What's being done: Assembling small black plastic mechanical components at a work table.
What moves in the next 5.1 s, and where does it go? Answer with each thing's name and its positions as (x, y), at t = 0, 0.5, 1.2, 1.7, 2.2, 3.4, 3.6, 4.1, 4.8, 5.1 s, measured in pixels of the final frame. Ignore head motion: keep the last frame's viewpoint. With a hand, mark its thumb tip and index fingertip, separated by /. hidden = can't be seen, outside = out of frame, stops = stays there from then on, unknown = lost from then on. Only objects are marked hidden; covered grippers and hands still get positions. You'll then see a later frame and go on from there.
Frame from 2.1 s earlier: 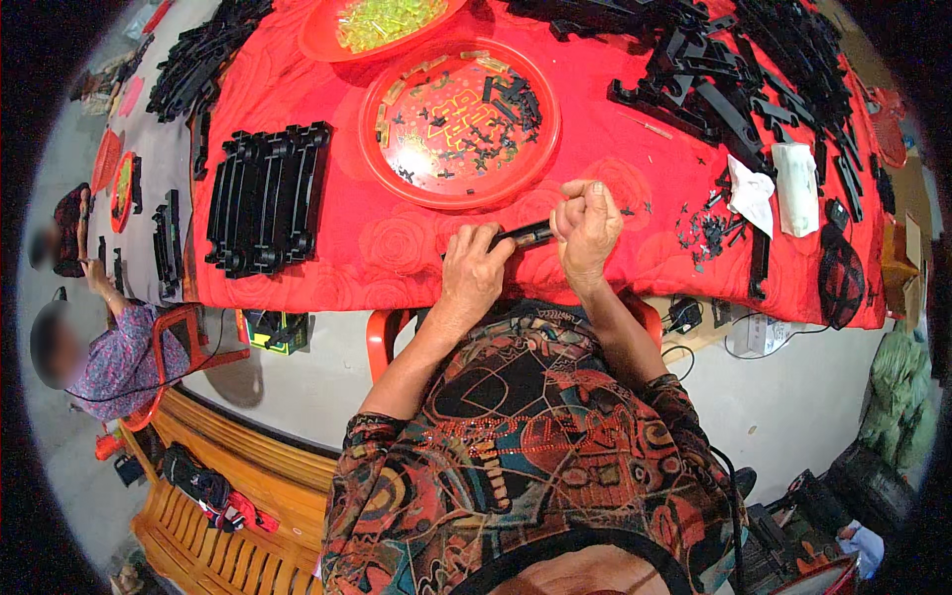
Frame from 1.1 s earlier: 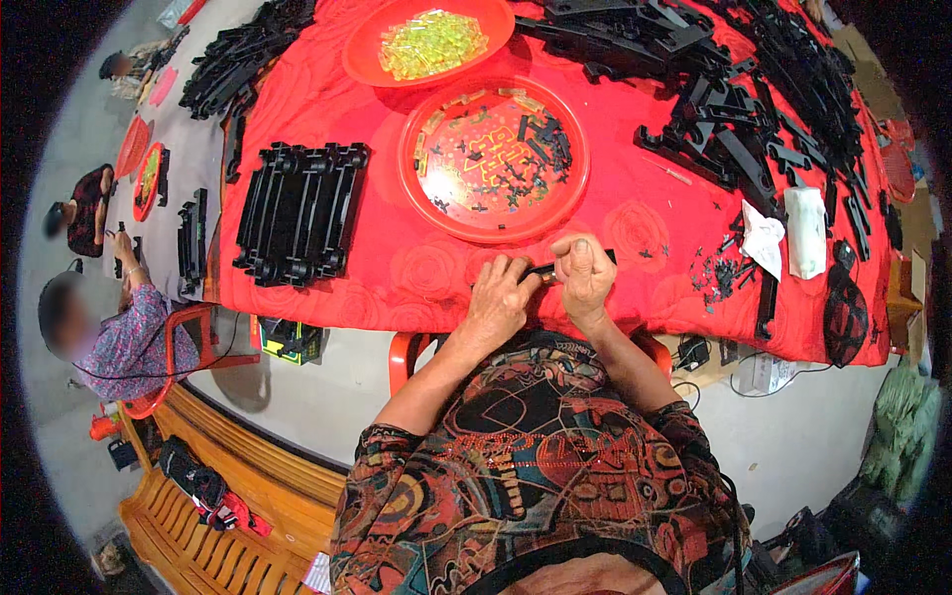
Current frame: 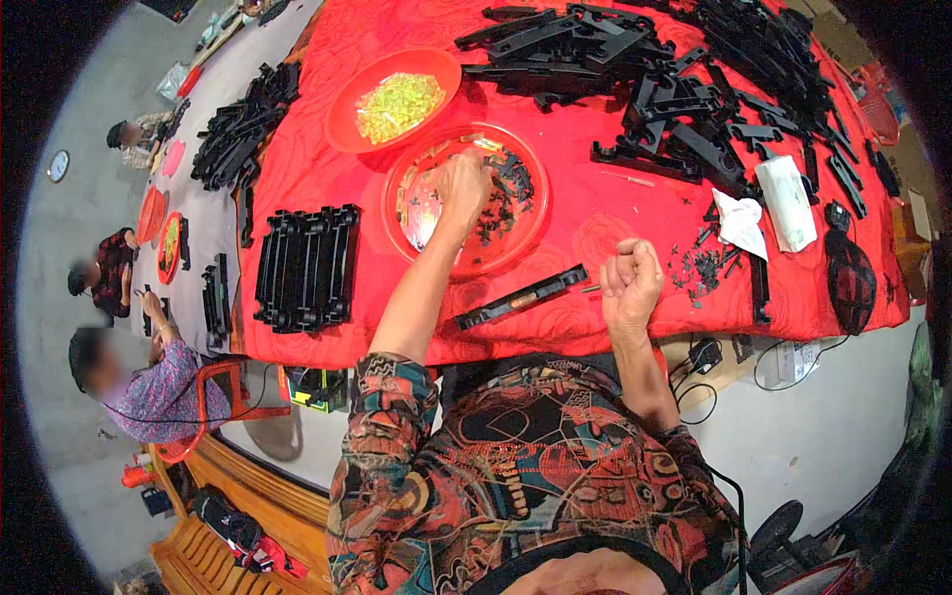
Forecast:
thin metal hand tool: (593, 289) (592, 292) hidden hidden hidden hidden hidden hidden (554, 293) (549, 292)
small black plastic insert: hidden hidden (557, 289) (541, 283) (536, 289) (522, 297) (522, 298) (533, 295) hidden hidden
left hand: (487, 171)/(476, 167) (483, 167)/(476, 169) (544, 288)/(544, 288) (522, 284)/(527, 292) (526, 297)/(524, 300) (493, 322)/(497, 307) (499, 321)/(507, 304) (515, 318)/(527, 301) stops
right hand: (646, 241)/(626, 248) (636, 242)/(618, 248) (560, 284)/(553, 269) (557, 284)/(556, 282) (547, 280)/(549, 280) (538, 295)/(550, 297) (539, 295)/(551, 296) (546, 292)/(555, 294) (588, 246)/(569, 243) (577, 250)/(561, 243)

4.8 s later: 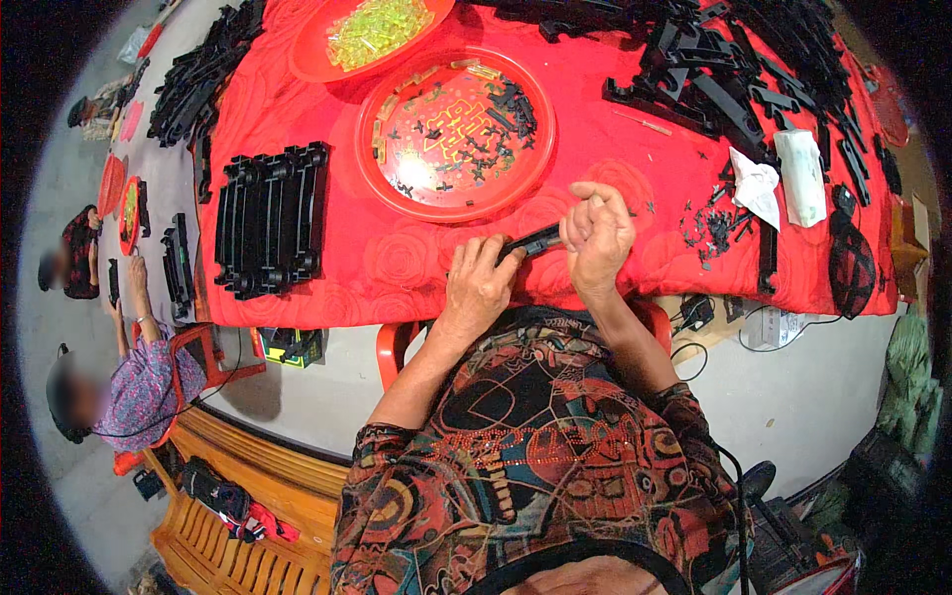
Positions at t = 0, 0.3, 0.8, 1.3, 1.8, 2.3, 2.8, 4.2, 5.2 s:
long black plastic bracket: (525, 248) (525, 248) (526, 247) (523, 248) (523, 250) (523, 249) (510, 267) (522, 243) (521, 244)
thin metal hand tool: (558, 245) (550, 243) (551, 243) (546, 243) (545, 244) (576, 243) (605, 242) hidden (604, 269)
left hand: (510, 266)/(519, 251) (507, 267)/(521, 246) (506, 267)/(519, 247) (505, 268)/(514, 250) (505, 267)/(511, 251) (504, 264)/(507, 253) (488, 273)/(498, 259) (504, 252)/(511, 235) (489, 268)/(498, 252)
right hand: (599, 195)/(577, 189) (584, 197)/(566, 188) (586, 194)/(570, 186) (581, 195)/(564, 187) (574, 199)/(559, 191) (572, 222)/(569, 194) (533, 278)/(538, 259) (556, 275)/(561, 263) (533, 273)/(514, 246)

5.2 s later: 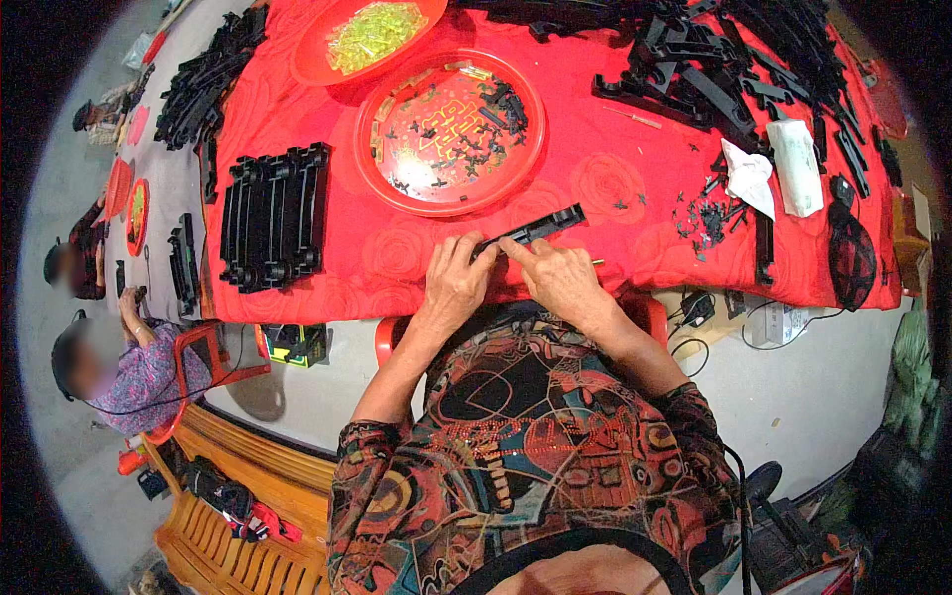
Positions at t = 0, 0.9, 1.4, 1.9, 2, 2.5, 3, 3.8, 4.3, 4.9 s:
long black plastic bracket: (515, 238) (510, 242) (511, 240) (513, 243) (512, 243) (514, 244) (513, 242) (267, 215) (243, 217) (227, 222)
thin metal hand tool: (598, 262) (564, 241) (543, 229) (537, 231) (536, 231) (533, 232) (529, 229) (575, 241) (569, 258) (559, 256)
left hand: (485, 263)/(492, 246) (487, 264)/(506, 240) (487, 264)/(514, 235) (488, 268)/(516, 237) (489, 268)/(516, 237) (490, 268)/(518, 237) (493, 265)/(517, 237) (291, 257)/(274, 238) (233, 221)/(225, 209) (385, 172)/(379, 160)
right hand: (528, 267)/(508, 240) (573, 219)/(560, 210) (583, 172)/(565, 166) (570, 175)/(552, 171) (571, 174)/(552, 170) (559, 179)/(543, 175) (552, 180)/(536, 176) (623, 182)/(605, 178) (593, 195)/(584, 194) (580, 197)/(571, 197)

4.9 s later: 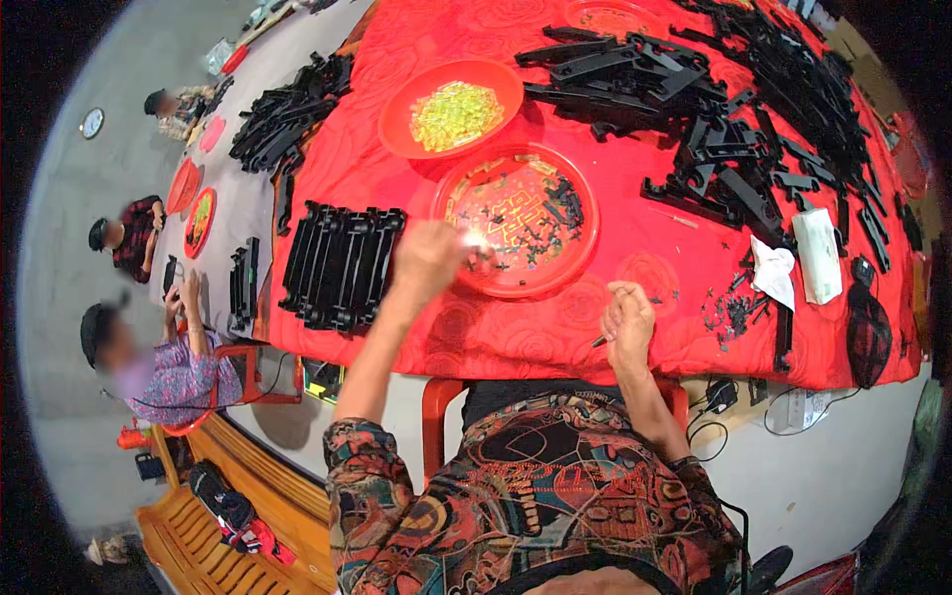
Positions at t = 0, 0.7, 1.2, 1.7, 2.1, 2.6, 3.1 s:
round red tray of small parts: (515, 220) (510, 220) (495, 225) stops
red bowl of yellow-green pieces: (452, 110) (452, 110) (452, 110) (449, 105) (454, 104) (467, 98) (467, 98)
left hand: (459, 246)/(456, 235) (498, 301)/(505, 285) (420, 156)/(415, 162) (407, 134)/(403, 145) (402, 132)/(391, 132) (573, 105)/(584, 92) (588, 117)/(582, 98)

